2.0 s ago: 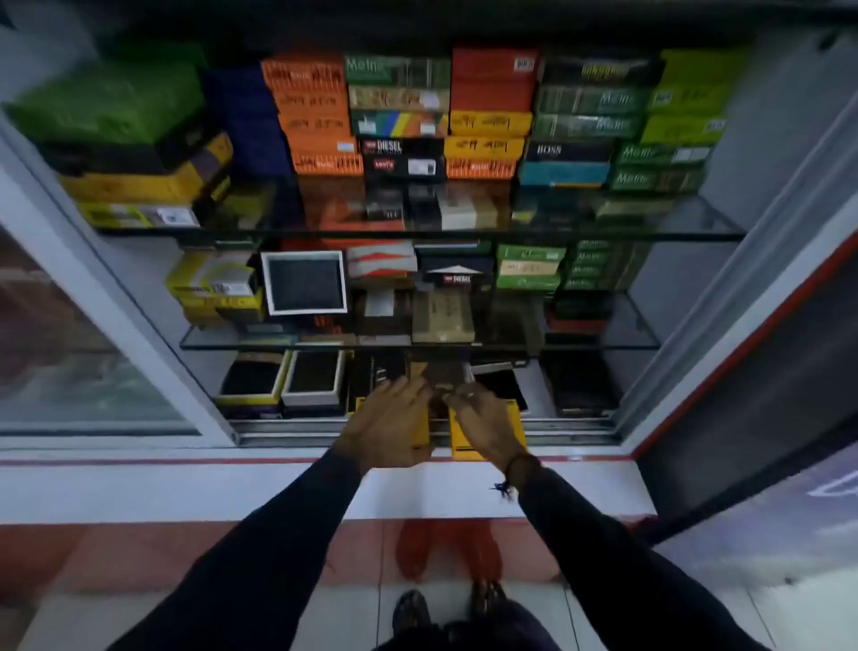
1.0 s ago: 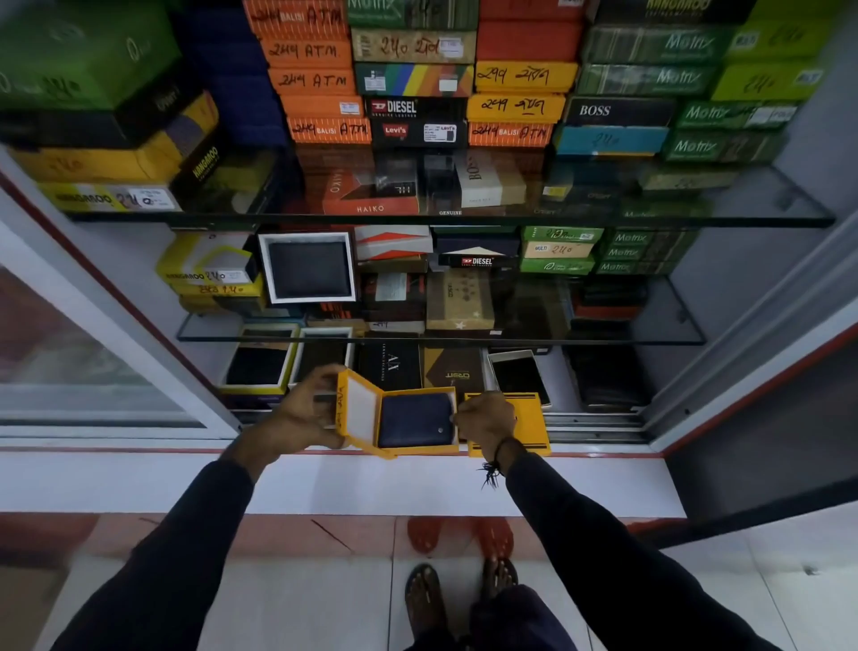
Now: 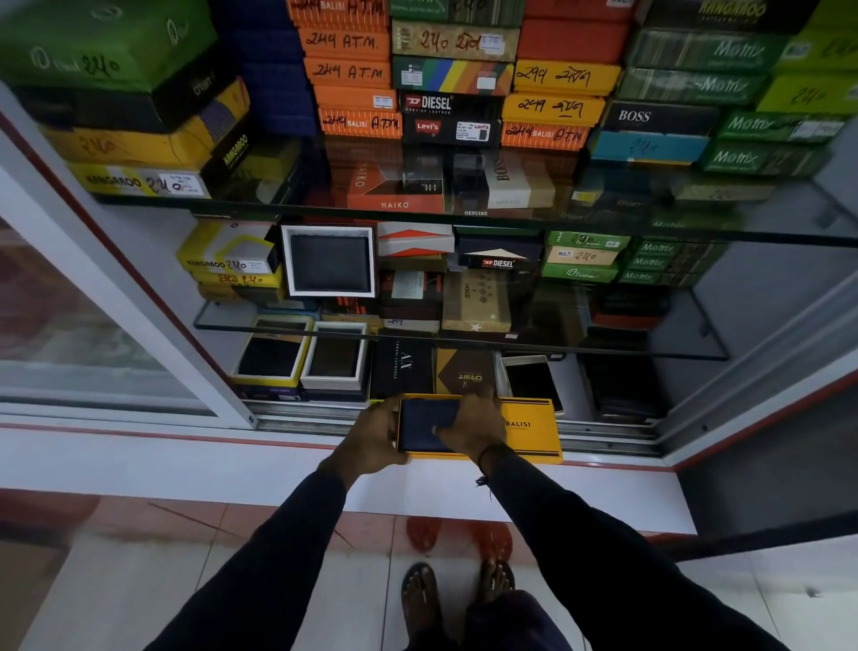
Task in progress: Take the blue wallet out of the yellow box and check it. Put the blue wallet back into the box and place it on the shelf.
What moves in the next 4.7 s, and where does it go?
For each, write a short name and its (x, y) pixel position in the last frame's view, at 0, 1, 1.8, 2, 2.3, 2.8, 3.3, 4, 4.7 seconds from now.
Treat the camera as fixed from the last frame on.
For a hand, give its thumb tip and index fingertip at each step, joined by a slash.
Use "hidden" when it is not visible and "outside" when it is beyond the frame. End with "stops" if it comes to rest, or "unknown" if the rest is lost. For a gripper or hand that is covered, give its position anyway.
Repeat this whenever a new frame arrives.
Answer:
yellow wallet box: (433, 427) (440, 437) (440, 437) (440, 437) (440, 437) (440, 437) (440, 437) (428, 419) (465, 267)
blue zip wallet: (432, 424) (452, 400) (430, 417) (429, 416) (457, 426) (449, 409) (442, 420) (426, 419) (464, 268)
left hand: (413, 466)/(410, 404) (422, 419)/(436, 403) (413, 446)/(408, 418) (404, 441)/(404, 408) (435, 457)/(443, 414) (412, 437)/(434, 407) (421, 461)/(413, 394) (381, 431)/(393, 435) (428, 279)/(427, 257)
right hand: (433, 430)/(460, 407) (459, 406)/(445, 395) (444, 433)/(455, 426) (492, 406)/(508, 391) (468, 398)/(469, 404) (468, 422)/(474, 394) (464, 431)/(471, 412) (449, 419)/(457, 416) (492, 277)/(504, 257)

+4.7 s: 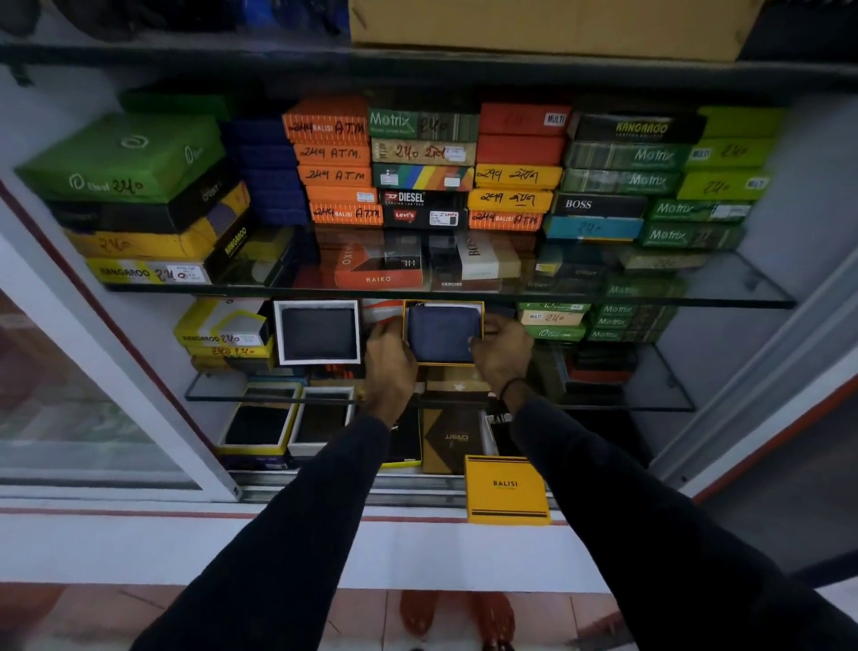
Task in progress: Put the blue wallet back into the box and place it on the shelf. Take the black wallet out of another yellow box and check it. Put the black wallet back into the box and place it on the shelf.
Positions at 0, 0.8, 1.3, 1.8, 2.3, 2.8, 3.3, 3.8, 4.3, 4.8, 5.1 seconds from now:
yellow wallet box: (507, 489) (509, 487) (488, 479) (482, 479) (441, 492) (447, 492) (447, 485) (452, 494) (452, 501) stops
black zip wallet: hidden hidden hidden (494, 481) (440, 492) (444, 492) (442, 482) (451, 480) (449, 465) (427, 461) (430, 461)
left hand: (410, 345)/(408, 324) (526, 540)/(523, 457) (503, 517)/(497, 427) (427, 510)/(424, 428) (434, 540)/(419, 463) (433, 534)/(423, 472) (438, 522)/(427, 466) (436, 520)/(429, 461) (427, 492)/(441, 472) (404, 491)/(403, 470) (427, 503)/(417, 476)
right hand: (470, 340)/(479, 322) (550, 487)/(546, 492) (511, 445)/(503, 457) (521, 458)/(520, 474) (465, 477)/(478, 486) (441, 498)/(460, 469) (442, 496)/(456, 455) (461, 451)/(461, 445) (457, 470)/(443, 462) (473, 440)/(471, 428) (414, 498)/(420, 486)

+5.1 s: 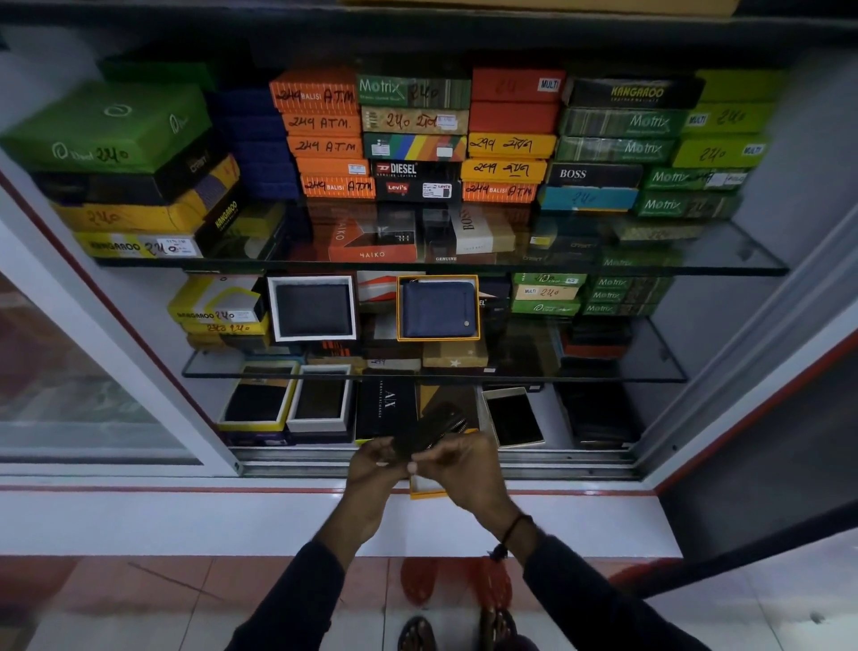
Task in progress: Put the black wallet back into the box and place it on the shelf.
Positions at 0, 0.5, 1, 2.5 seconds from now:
yellow wallet box: (444, 470) (444, 470) (444, 470) (496, 402)
black zip wallet: (426, 432) (442, 451) (437, 460) (496, 405)
left hand: (423, 473)/(413, 447) (422, 492)/(420, 450) (420, 498)/(410, 423) (458, 415)/(460, 397)
right hand: (410, 468)/(416, 457) (490, 419)/(488, 412) (475, 432)/(460, 445) (522, 408)/(531, 396)

